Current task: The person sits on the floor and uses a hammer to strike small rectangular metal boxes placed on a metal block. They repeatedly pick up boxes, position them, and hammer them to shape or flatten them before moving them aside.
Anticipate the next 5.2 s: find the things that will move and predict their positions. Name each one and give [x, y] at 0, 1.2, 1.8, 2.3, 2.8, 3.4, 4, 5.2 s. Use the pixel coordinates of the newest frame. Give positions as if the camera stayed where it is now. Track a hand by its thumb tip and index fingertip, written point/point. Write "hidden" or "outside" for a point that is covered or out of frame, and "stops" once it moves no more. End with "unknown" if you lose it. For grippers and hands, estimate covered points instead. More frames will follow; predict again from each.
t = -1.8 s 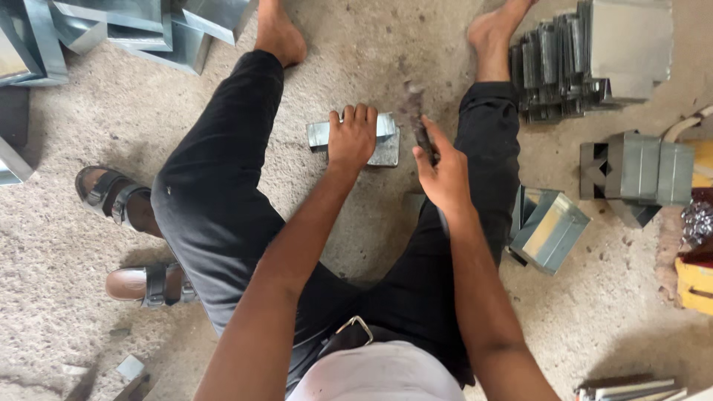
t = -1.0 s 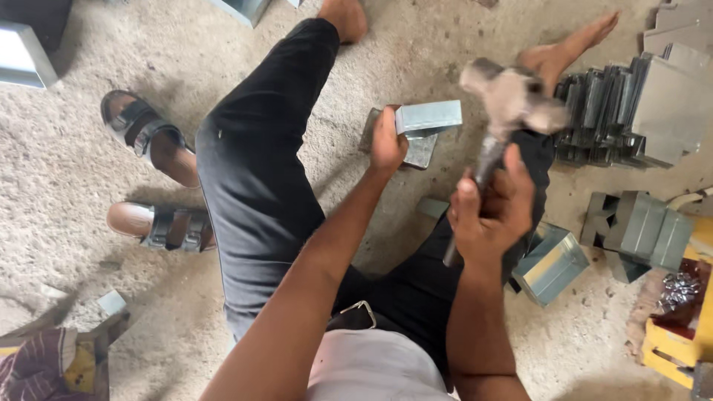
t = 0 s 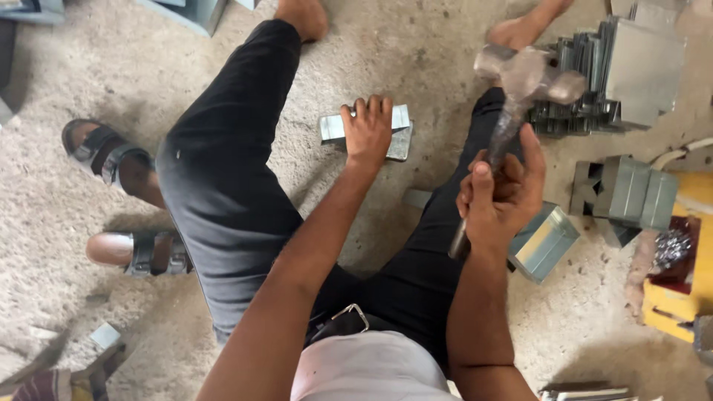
ball-peen hammer: [504, 134] [459, 154] [416, 141] [425, 134] [416, 135] [415, 142] [457, 145] [506, 160]
shallow sheet-metal box: [363, 124] [405, 113] [408, 107] [404, 100] [407, 96] [406, 93] [361, 122] [363, 123]
left hand: [381, 110]/[383, 97] [374, 116]/[370, 86] [378, 123]/[378, 105] [380, 118]/[381, 99] [380, 114]/[380, 93] [378, 110]/[376, 89] [344, 118]/[333, 83] [392, 105]/[376, 115]
right hand: [483, 165]/[526, 132] [445, 180]/[478, 144] [408, 162]/[421, 127] [417, 158]/[433, 123] [414, 153]/[425, 118] [414, 156]/[426, 122] [444, 161]/[465, 134] [482, 184]/[514, 166]

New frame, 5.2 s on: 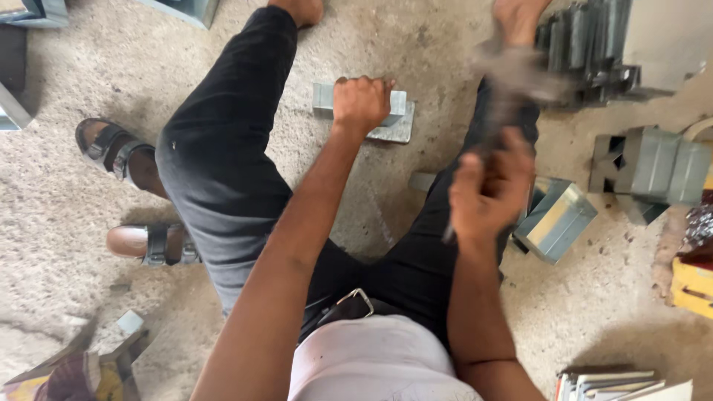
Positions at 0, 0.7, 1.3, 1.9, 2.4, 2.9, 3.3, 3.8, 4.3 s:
ball-peen hammer: [492, 128] [519, 119] [444, 147] [400, 161] [406, 153] [436, 165] [427, 189] [439, 205] [425, 192]
shallow sheet-metal box: [359, 102] [362, 103] [362, 113] [362, 112] [358, 74] [367, 86] [366, 74] [376, 95] [353, 111]
left hand: [390, 83]/[376, 95] [393, 78]/[378, 92] [397, 84]/[381, 97] [394, 87]/[381, 99] [377, 88]/[373, 83] [283, 63]/[296, 65] [336, 64]/[322, 38] [343, 78]/[332, 58] [318, 93]/[307, 70]
right hand: [468, 155]/[501, 134] [474, 151]/[498, 129] [442, 153]/[454, 130] [432, 163]/[443, 143] [428, 151]/[451, 129] [436, 157]/[460, 133] [432, 154]/[456, 128] [435, 151]/[462, 129] [460, 128]/[489, 113]

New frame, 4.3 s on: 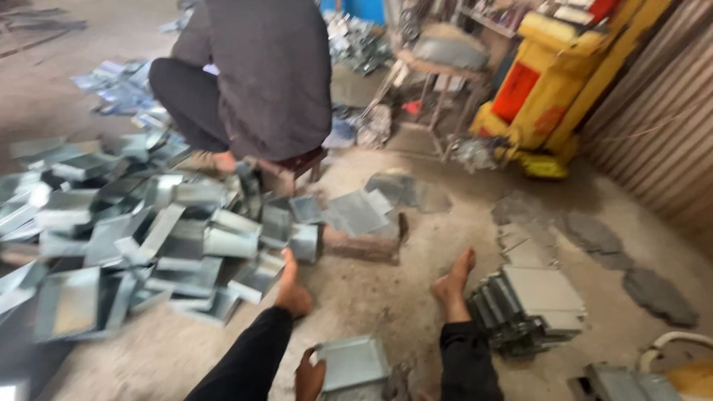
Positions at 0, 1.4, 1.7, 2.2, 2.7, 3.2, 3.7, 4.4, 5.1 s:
ball-peen hammer: [408, 394] [415, 388] [443, 359] [462, 326] [462, 326] [462, 326] [406, 394] [389, 360] [376, 369]
shallow sheet-metal box: outside outside outside outside [446, 400] [309, 346] [331, 383] [347, 385] [344, 386]
left hand: [324, 358]/[316, 342] [322, 325]/[316, 315] [321, 331]/[318, 324] [315, 328]/[315, 325] [296, 347]/[298, 349] [315, 342]/[317, 344] [332, 360]/[329, 345] [350, 362]/[351, 357] [355, 366]/[364, 356]
right hand: [438, 378]/[458, 367] outside/[380, 397] [425, 396]/[418, 382] outside [372, 301]/[373, 289] outside outside [384, 385]/[395, 356] [379, 385]/[384, 358]

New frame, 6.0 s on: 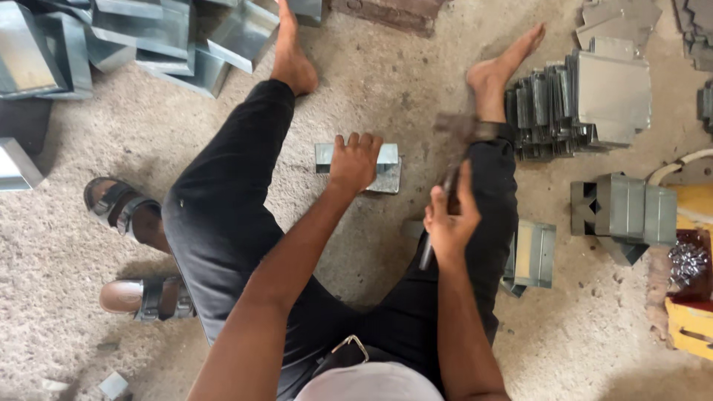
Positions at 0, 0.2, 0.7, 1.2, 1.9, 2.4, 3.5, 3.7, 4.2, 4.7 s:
ball-peen hammer: [450, 178] [496, 175] [433, 173] [445, 189] [393, 159] [404, 169] [431, 199] [433, 202] [431, 209] [412, 179]
shallow sheet-metal box: [356, 156] [355, 155] [354, 155] [393, 135] [389, 138] [380, 142] [366, 163] [358, 166] [358, 164] [356, 156]
left hand: [369, 157]/[377, 139] [369, 150]/[370, 145] [369, 150]/[368, 144] [369, 152]/[368, 134] [369, 154]/[365, 137] [358, 152]/[353, 130] [336, 162]/[322, 144] [390, 184]/[381, 167] [335, 156]/[339, 136] [334, 152]/[343, 119]
right hand: [436, 191]/[465, 164] [464, 193]/[506, 169] [421, 188]/[440, 161] [434, 210]/[459, 175] [388, 186]/[398, 153] [402, 187]/[412, 157] [417, 204]/[434, 183] [419, 204]/[436, 184] [412, 212]/[429, 192] [400, 199]/[417, 175]

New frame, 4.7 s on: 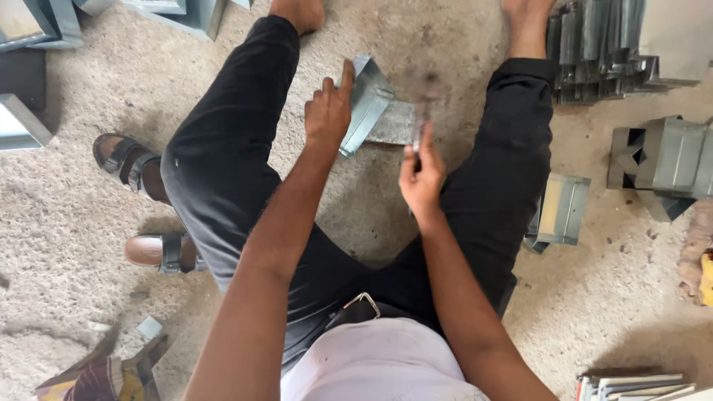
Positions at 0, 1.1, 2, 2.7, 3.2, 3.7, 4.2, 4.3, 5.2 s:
ball-peen hammer: [419, 128] [508, 148] [407, 130] [401, 128] [455, 147] [423, 167] [413, 143] [412, 139] [409, 134]
shallow sheet-metal box: [363, 105] [399, 86] [405, 72] [402, 80] [369, 107] [380, 101] [399, 88] [398, 89] [397, 84]
left hand: [338, 100]/[347, 62] [366, 97]/[367, 87] [368, 85]/[378, 81] [365, 90]/[381, 87] [401, 112]/[386, 100] [378, 87]/[385, 58] [431, 69]/[427, 64] [432, 72]/[427, 61] [431, 69]/[427, 57]
right hand: [409, 151]/[428, 123] [479, 182]/[534, 149] [410, 156]/[410, 125] [401, 156]/[399, 121] [438, 148]/[458, 122] [415, 172]/[426, 156] [412, 142]/[406, 156] [411, 134]/[408, 148] [405, 125]/[407, 134]

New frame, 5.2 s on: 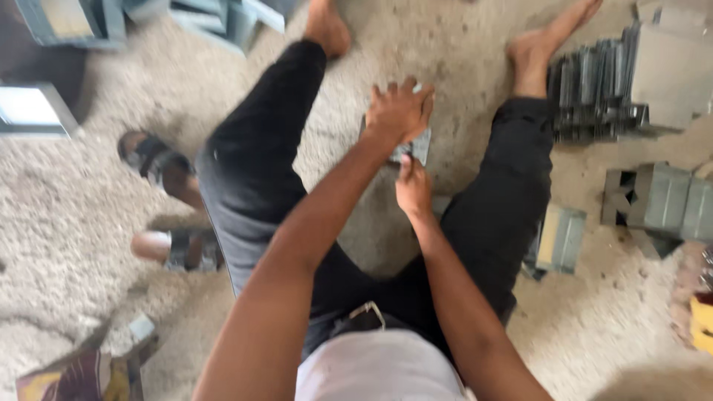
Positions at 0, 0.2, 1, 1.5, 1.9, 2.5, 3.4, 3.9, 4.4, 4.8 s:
ball-peen hammer: [408, 162] [411, 164] [398, 172] [404, 162] [420, 178] [431, 184] [429, 184] [430, 172] [529, 175] [464, 154]
shallow sheet-metal box: [399, 115] [398, 118] [398, 116] [397, 114] [381, 113] [384, 130] [369, 162] [368, 157] [384, 136] [380, 137]
left hand: [430, 104]/[427, 94] [428, 103]/[426, 90] [429, 107]/[424, 97] [425, 114]/[420, 99] [375, 99]/[370, 97] [369, 136]/[368, 122] [381, 139]/[395, 133] [382, 136]/[399, 130] [402, 141]/[405, 126] [400, 133]/[400, 126]
right hand: [404, 153]/[406, 162] [403, 158]/[404, 166] [396, 171]/[399, 184] [400, 167]/[402, 181] [422, 173]/[416, 192] [430, 172]/[425, 187] [433, 172]/[420, 184] [430, 169]/[420, 180] [523, 184]/[496, 182] [456, 157]/[452, 169]

